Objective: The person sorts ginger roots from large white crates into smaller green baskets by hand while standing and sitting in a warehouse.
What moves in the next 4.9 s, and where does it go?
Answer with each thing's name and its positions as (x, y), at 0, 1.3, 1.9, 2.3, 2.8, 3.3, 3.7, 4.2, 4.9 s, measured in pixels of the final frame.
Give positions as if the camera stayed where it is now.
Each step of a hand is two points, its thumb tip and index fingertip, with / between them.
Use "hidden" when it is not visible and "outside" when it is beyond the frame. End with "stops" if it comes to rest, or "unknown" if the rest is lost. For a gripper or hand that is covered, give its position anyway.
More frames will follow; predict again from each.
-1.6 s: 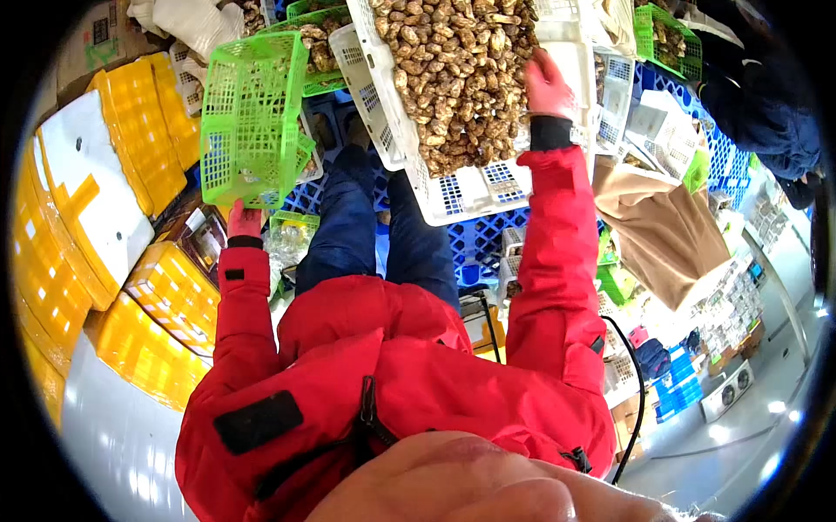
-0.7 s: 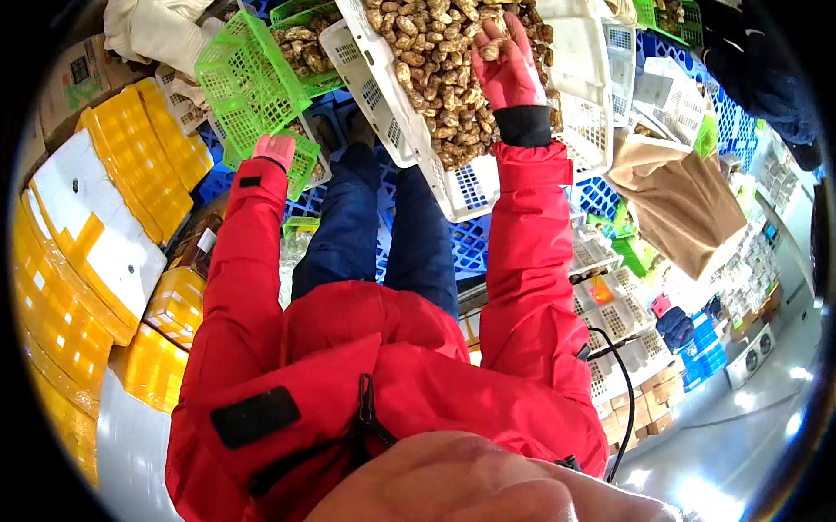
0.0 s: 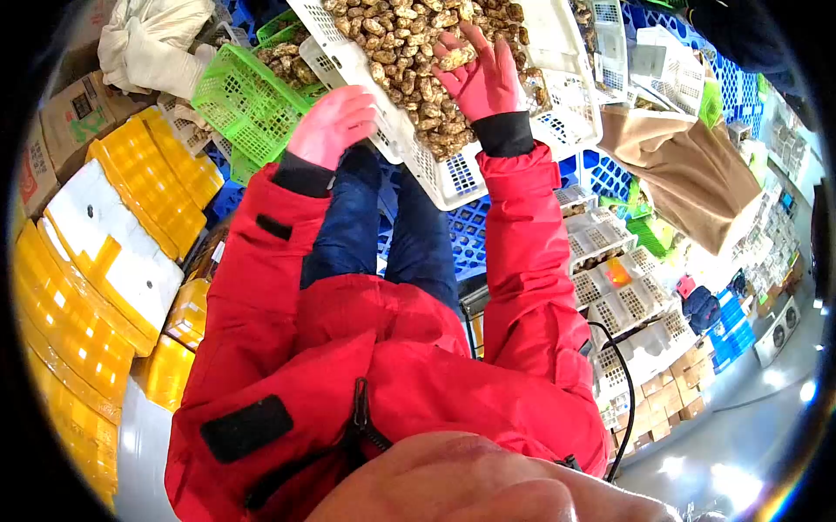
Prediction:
plump ginger root: (456, 57) (336, 103) (330, 93) (343, 128) (360, 130) (339, 132) (326, 138) (317, 144) (333, 132)
round brown ginger root: hidden hidden hidden (333, 110) (338, 119) (352, 120) (342, 134) (333, 137) (354, 128)
left hand: (331, 97)/(359, 90) (341, 116)/(346, 88) (292, 87)/(331, 73) (338, 107)/(358, 101) (353, 121)/(362, 102) (326, 112)/(351, 96) (314, 117)/(335, 110) (305, 123)/(327, 114) (316, 107)/(352, 101)
right hand: (510, 46)/(466, 28) (499, 32)/(509, 14) (443, 85)/(449, 80) (441, 92)/(455, 96) (433, 117)/(437, 118) (429, 148)/(441, 140) (463, 136)/(474, 129) (470, 137)/(485, 131) (416, 129)/(399, 117)

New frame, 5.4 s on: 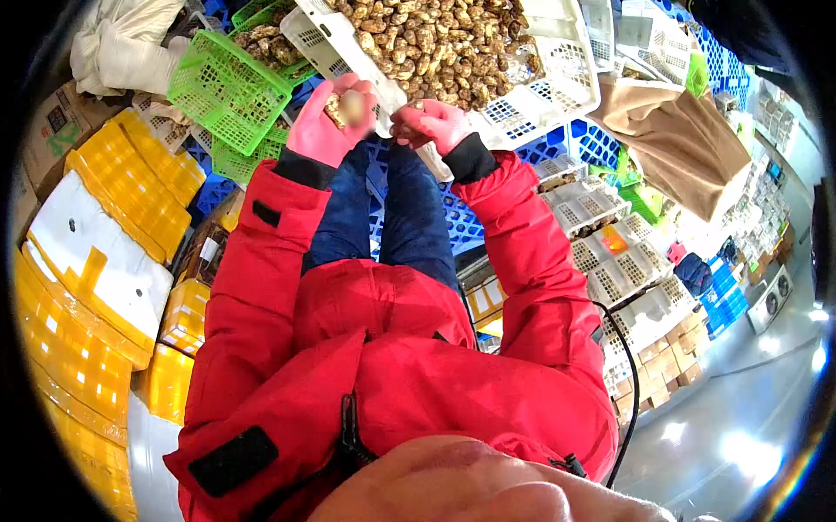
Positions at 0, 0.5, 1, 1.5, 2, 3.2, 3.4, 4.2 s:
plump ginger root: (334, 112) (340, 115) (349, 118) (350, 117) (369, 122) (322, 99) (313, 99) (285, 101)
slender ginger root: hidden hidden (465, 66) (456, 63) (392, 79) hidden hidden hidden
left hand: (324, 86)/(352, 78) (330, 89)/(352, 80) (345, 89)/(366, 83) (345, 89)/(367, 85) (359, 87)/(380, 86) (302, 86)/(324, 81) (292, 87)/(316, 84) (261, 83)/(283, 67)
right hand: (408, 110)/(397, 119) (469, 83)/(499, 69) (493, 61)/(467, 33) (460, 63)/(443, 41) (389, 88)/(394, 51) (467, 64)/(469, 46) outside (272, 80)/(253, 53)

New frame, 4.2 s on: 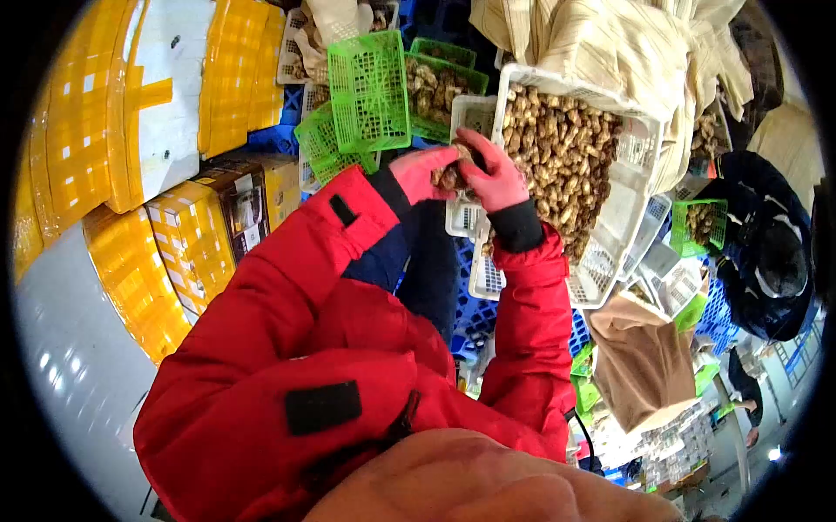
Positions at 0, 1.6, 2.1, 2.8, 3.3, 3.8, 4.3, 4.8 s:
handful of ginger roots: hidden hidden (511, 85) (504, 142) (508, 157) (499, 145) (495, 146) (492, 129)
left hand: (447, 151)/(464, 154) outside (480, 56)/(498, 73) (516, 131)/(518, 135) (517, 135)/(523, 147) (509, 122)/(514, 133) (506, 125)/(512, 137) (501, 114)/(507, 119)
right hand: (464, 165)/(466, 133) (536, 151)/(542, 143) (513, 97)/(523, 87) (516, 201)/(529, 185) (524, 204)/(545, 195) (534, 156)/(552, 142) (562, 238)/(571, 225) (527, 236)/(532, 221)

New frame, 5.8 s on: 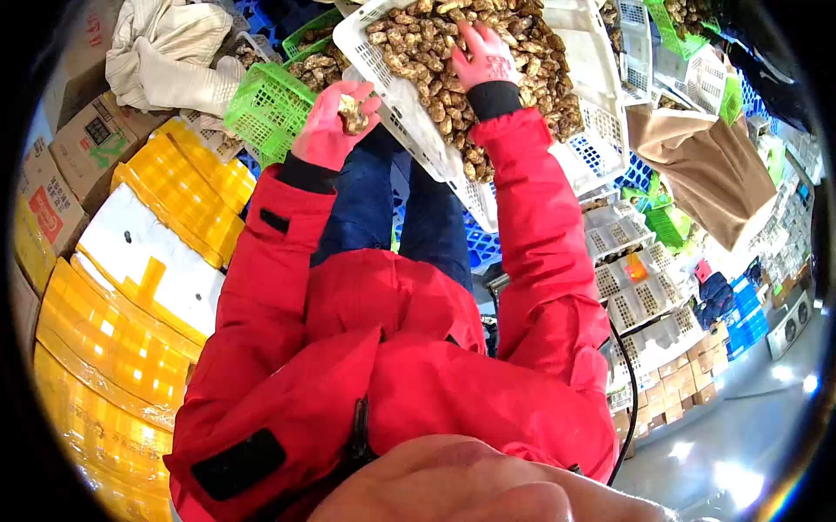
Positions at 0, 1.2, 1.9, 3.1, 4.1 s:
handful of ginger roots: (351, 115) (352, 114) (370, 122) (382, 121) (388, 126)
left hand: (329, 92)/(354, 84) (329, 93)/(352, 86) (354, 96)/(378, 93) (380, 98)/(396, 94) (379, 104)/(397, 100)
right hand: (457, 46)/(464, 23) (432, 41)/(424, 18) (446, 59)/(435, 42) (482, 55)/(480, 34) (512, 95)/(504, 67)

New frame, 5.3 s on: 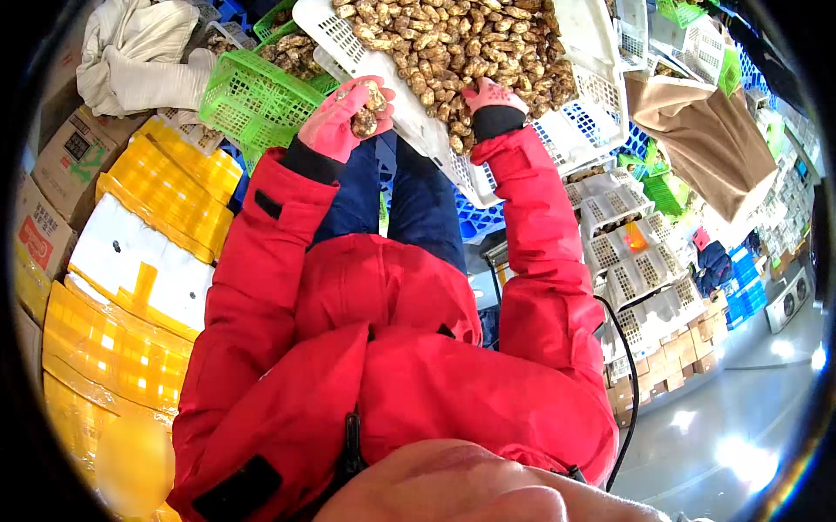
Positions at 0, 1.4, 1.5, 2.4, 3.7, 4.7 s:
handful of ginger roots: (367, 110) (357, 110) (358, 109) (349, 107) (360, 110) (162, 133)
small ginger root: hidden (439, 94) (441, 94) (429, 71) hidden hidden
left hand: (356, 89)/(378, 80) (345, 90)/(367, 82) (346, 91)/(369, 81) (323, 92)/(350, 80) (335, 94)/(365, 80) (143, 134)/(150, 112)
right hand: (463, 89)/(483, 88) (445, 98)/(437, 92) (450, 100)/(439, 91) (435, 72)/(427, 62) (499, 60)/(493, 50) (165, 87)/(157, 68)

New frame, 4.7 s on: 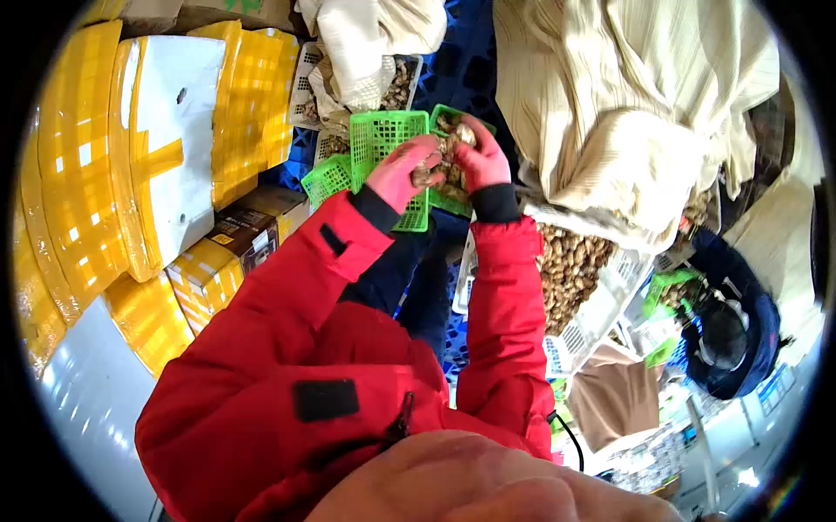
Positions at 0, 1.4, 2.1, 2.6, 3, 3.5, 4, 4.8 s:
handful of ginger roots: (426, 172) (360, 183) (484, 414) (459, 455) (412, 459) (368, 466) (330, 462) (311, 467)
left hand: (417, 150)/(429, 139) (343, 159)/(366, 155) (466, 382)/(471, 377) (487, 426)/(479, 420) (458, 457)/(451, 450) (409, 475)/(401, 469) (357, 482)/(351, 477) (322, 472)/(319, 469)
right hand: (458, 148)/(462, 119) (446, 91)/(437, 84) (491, 421)/(498, 398) (462, 458)/(468, 450) (416, 464)/(421, 455) (370, 471)/(374, 465) (328, 465)/(329, 461) (313, 469)/(313, 467)

